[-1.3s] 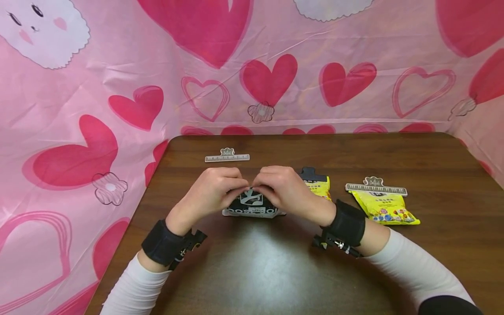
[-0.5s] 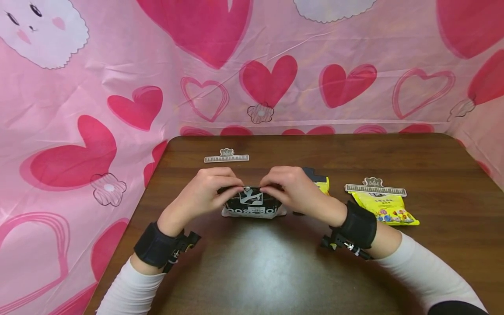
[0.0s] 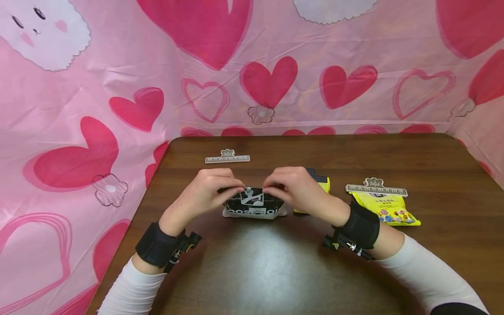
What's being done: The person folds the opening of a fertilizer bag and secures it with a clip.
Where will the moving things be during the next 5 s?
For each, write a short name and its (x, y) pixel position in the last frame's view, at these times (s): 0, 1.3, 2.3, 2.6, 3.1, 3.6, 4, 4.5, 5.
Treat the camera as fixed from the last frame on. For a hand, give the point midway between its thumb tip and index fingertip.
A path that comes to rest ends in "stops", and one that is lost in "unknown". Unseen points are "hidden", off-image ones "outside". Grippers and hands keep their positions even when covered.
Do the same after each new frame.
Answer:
left hand: (239, 192) (226, 187) (220, 185) (221, 185) (209, 155) (220, 145) (223, 147) (226, 153) (226, 154)
right hand: (259, 192) (275, 194) stops

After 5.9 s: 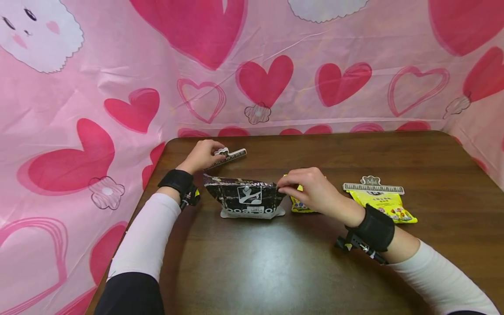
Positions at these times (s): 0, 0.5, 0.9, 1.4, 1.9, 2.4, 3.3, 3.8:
white piano-key clip: (225, 157) (227, 153) (227, 151) (224, 158) (222, 163) (219, 176) (227, 189) (240, 190)
left hand: (221, 152) (221, 148) (222, 146) (220, 151) (218, 156) (218, 166) (229, 180) (242, 183)

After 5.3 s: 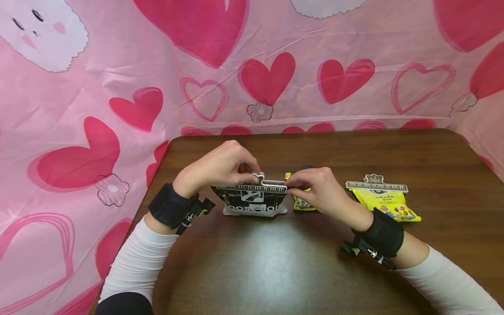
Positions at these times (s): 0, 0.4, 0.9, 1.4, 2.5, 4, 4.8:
black and white fertilizer bag: (253, 200) (252, 198) (252, 198) (252, 198) (249, 198) (239, 198) (239, 197)
white piano-key clip: (252, 186) (251, 183) (252, 182) (252, 182) (248, 181) (238, 170) (240, 171)
left hand: (255, 181) (255, 178) (254, 178) (241, 183) (214, 182) (212, 171) (213, 172)
right hand: (283, 191) (283, 187) (282, 187) (281, 187) (275, 188) (258, 174) (259, 176)

